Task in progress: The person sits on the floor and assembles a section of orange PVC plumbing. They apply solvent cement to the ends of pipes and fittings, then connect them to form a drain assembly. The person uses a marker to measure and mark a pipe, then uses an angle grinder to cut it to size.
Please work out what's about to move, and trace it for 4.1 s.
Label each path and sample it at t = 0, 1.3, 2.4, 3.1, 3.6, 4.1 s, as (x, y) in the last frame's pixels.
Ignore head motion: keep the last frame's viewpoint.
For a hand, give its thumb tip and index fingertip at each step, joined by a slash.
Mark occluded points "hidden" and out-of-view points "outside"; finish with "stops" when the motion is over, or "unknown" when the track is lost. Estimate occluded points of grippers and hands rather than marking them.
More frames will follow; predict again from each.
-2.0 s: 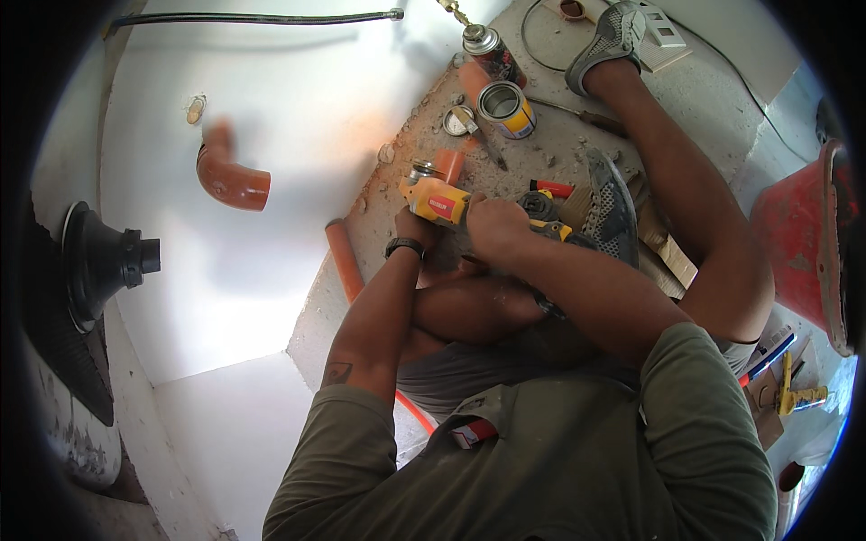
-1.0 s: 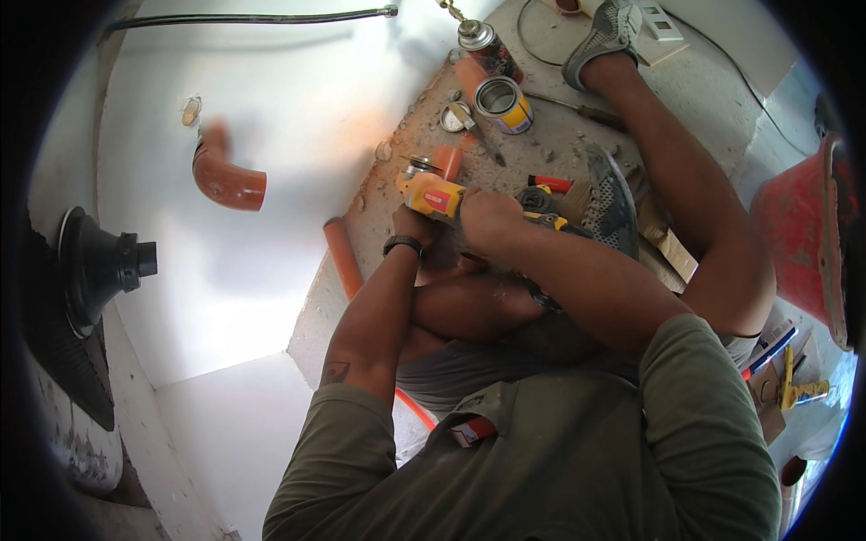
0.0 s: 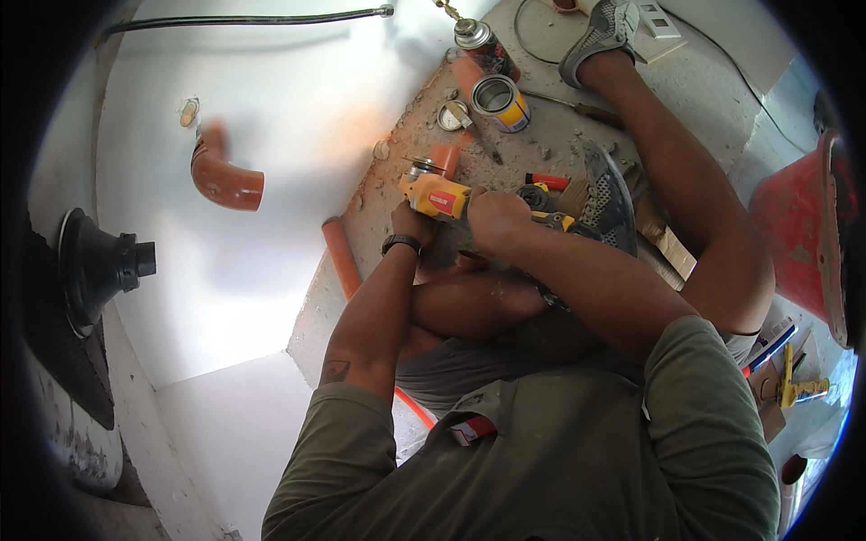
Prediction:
yellow cordless angle grinder: (467, 206) (476, 208) (482, 209) (481, 211) (496, 195) (500, 189)
orange PVC P-trap pipe assembly: (433, 225) (432, 225) (433, 226) (424, 224) (394, 227) (418, 244)
left hand: (439, 217)/(425, 206) (438, 212)/(424, 200) (436, 214)/(422, 202) (436, 219)/(408, 194) (426, 274)/(422, 245) (384, 251)/(359, 222)
right hand: (483, 236)/(486, 198) (492, 234)/(494, 202) (497, 232)/(501, 204) (501, 237)/(502, 203) (520, 231)/(521, 192) (520, 226)/(522, 190)

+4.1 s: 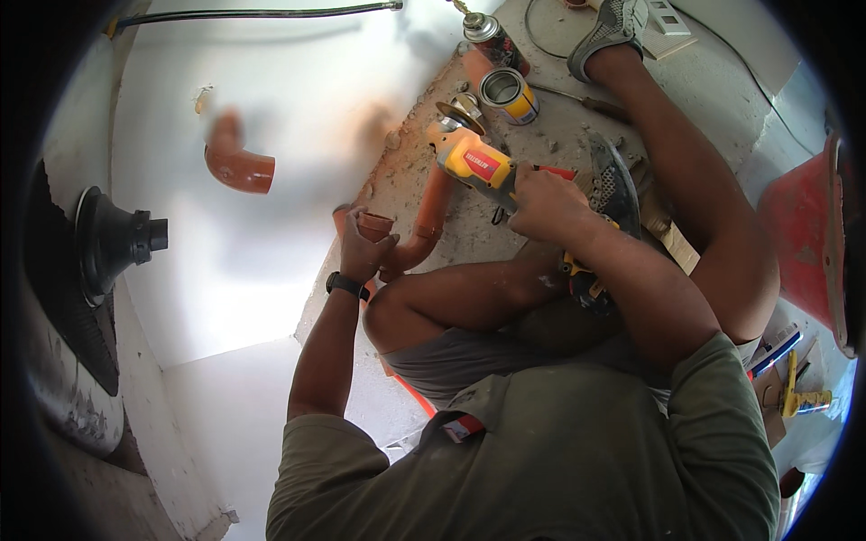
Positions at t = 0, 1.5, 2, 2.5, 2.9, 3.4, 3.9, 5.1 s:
yellow cordless angle grinder: (506, 180) (480, 207) (481, 207) (482, 208) (483, 206) (482, 206) (478, 205) (486, 206)
left hand: (392, 238)/(369, 209) (404, 257)/(385, 232) stops
right hand: (525, 216)/(528, 181) (500, 235)/(500, 204) (502, 236)/(501, 203) (499, 229)/(501, 199) (500, 228)/(501, 200) (501, 231)/(501, 200) (496, 230)/(497, 197) (508, 230)/(506, 199)

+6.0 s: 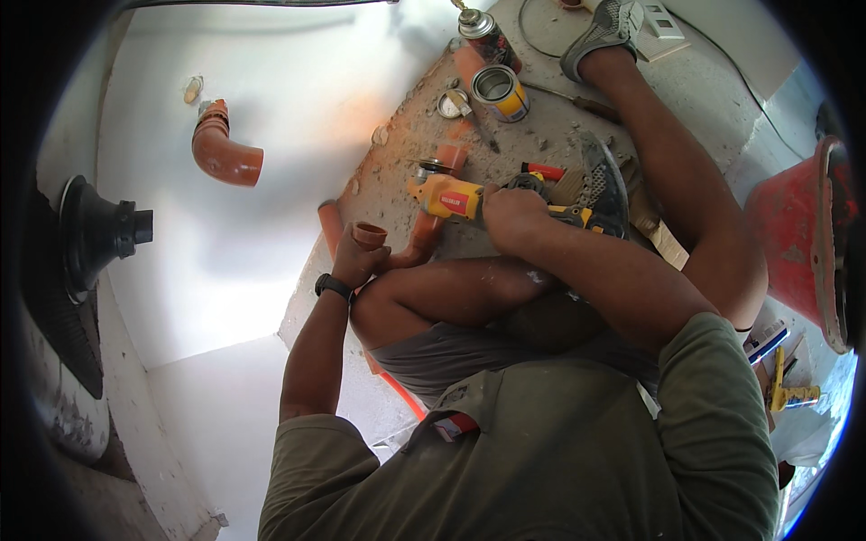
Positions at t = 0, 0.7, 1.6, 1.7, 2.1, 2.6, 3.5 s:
yellow cordless angle grinder: (480, 204) (496, 208) (499, 199) (496, 197) (480, 213) (506, 182) (712, 97)
orange PVC P-trap pipe assembly: (421, 239) (423, 239) (405, 228) (405, 228) (405, 228) (405, 228) (395, 220)
left hand: (389, 249)/(370, 230) (382, 247)/(368, 234) (440, 212)/(452, 214) (446, 204)/(473, 201) (432, 209)/(450, 177) (462, 130)/(507, 122) (414, 205)/(392, 192)
right hand: (499, 226)/(498, 196) (514, 231)/(514, 204) (513, 248)/(524, 201) (506, 251)/(518, 206) (492, 263)/(500, 233) (520, 241)/(500, 202) (707, 116)/(714, 111)

